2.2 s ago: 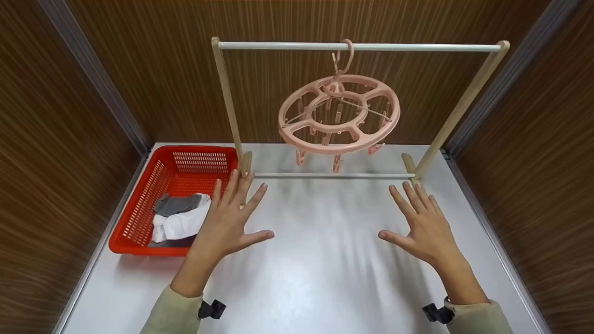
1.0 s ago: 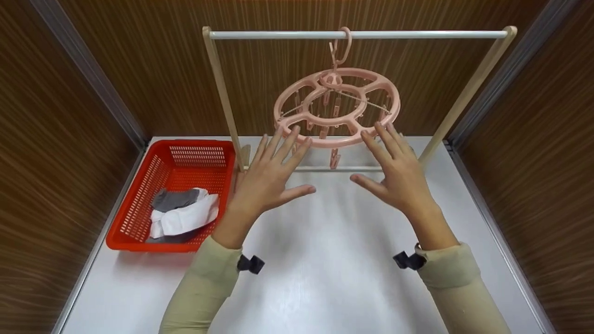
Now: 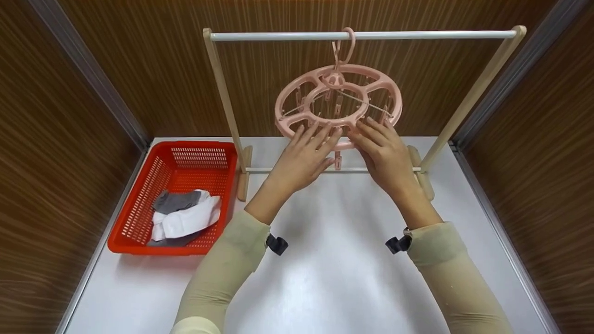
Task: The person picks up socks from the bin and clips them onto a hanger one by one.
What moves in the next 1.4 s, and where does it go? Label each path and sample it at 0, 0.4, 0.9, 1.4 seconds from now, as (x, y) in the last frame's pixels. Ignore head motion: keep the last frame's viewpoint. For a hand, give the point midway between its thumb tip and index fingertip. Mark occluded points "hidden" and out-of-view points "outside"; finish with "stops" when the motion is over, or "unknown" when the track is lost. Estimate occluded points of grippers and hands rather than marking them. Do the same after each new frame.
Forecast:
left hand: (341, 144) (334, 144) (326, 142) (325, 143)
right hand: (356, 136) (356, 136) (370, 129) (369, 131)

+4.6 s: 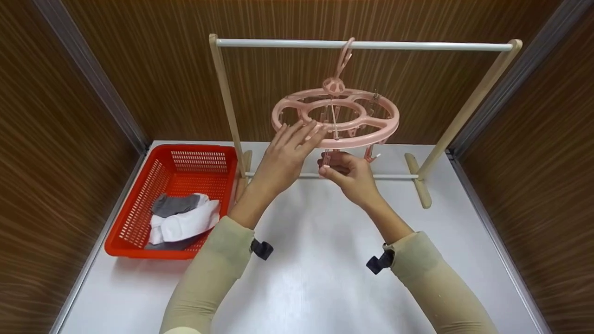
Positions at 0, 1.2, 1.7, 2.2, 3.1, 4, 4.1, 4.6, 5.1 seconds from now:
white sock: (189, 224) (189, 224) (211, 217) (214, 216) (209, 228) (200, 220) (203, 218) (222, 194) (267, 210)
left hand: (319, 138) (201, 189) (223, 207) (221, 209) (222, 216) (211, 194) (210, 190) (226, 174) (270, 179)

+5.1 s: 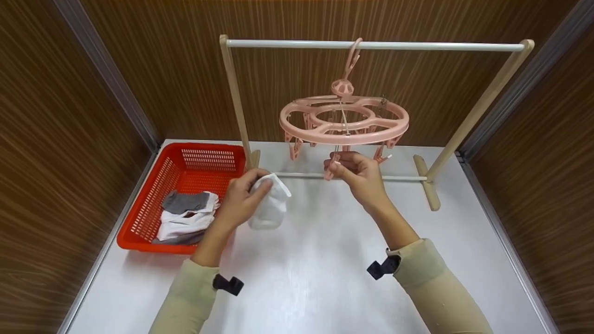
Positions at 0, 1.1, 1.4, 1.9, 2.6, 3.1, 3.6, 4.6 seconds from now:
white sock: (270, 203) (306, 199) (310, 198) (311, 197) (316, 197) stops
left hand: (277, 178) (310, 176) (314, 176) (318, 174) (322, 174) (324, 173) (324, 174) (315, 164)

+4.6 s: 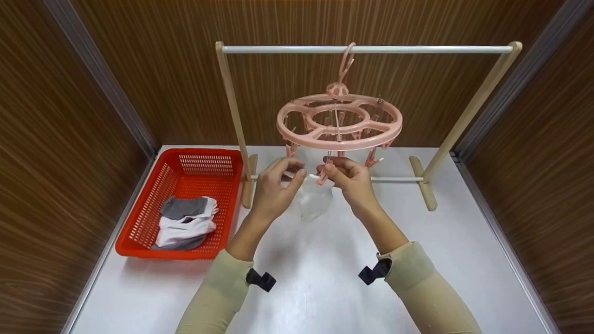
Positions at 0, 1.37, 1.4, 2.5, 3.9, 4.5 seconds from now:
white sock: (316, 198) (327, 192) (328, 192) (305, 181) stops
left hand: (311, 166) (323, 145) (323, 145) (319, 144) (333, 149) (330, 150)
right hand: (330, 161) (334, 165) (335, 164) (372, 145) (357, 150) (352, 156)

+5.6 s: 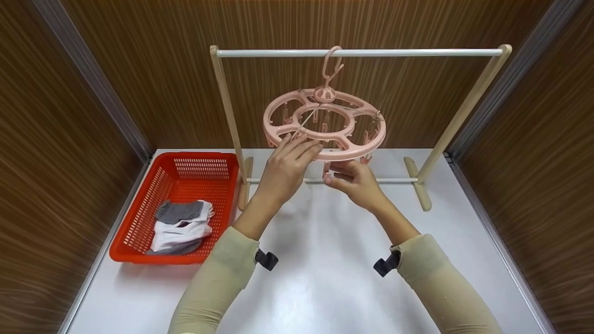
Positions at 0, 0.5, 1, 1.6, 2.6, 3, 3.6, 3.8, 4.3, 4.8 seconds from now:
gray sock: (179, 212) (179, 212) (179, 212) (179, 212) (186, 208) (183, 208) (185, 209) (186, 209) (191, 212) (193, 211)
left hand: (321, 150) (322, 150) (310, 155) (234, 173) (197, 210) (201, 215) (199, 216) (201, 212) (199, 214) (194, 211)

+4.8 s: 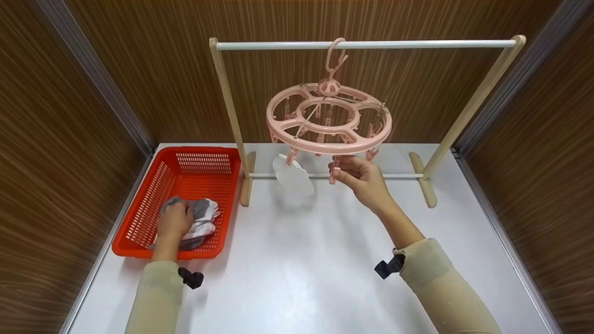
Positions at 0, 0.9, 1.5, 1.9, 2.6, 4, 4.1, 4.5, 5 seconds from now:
gray sock: (195, 207) (203, 207) (210, 194) (231, 188) (276, 196) (303, 197) (303, 197) (309, 199) (311, 198)
left hand: (196, 206) (203, 200) (208, 180) (233, 172) (275, 171) (305, 173) (305, 173) (312, 173) (317, 171)

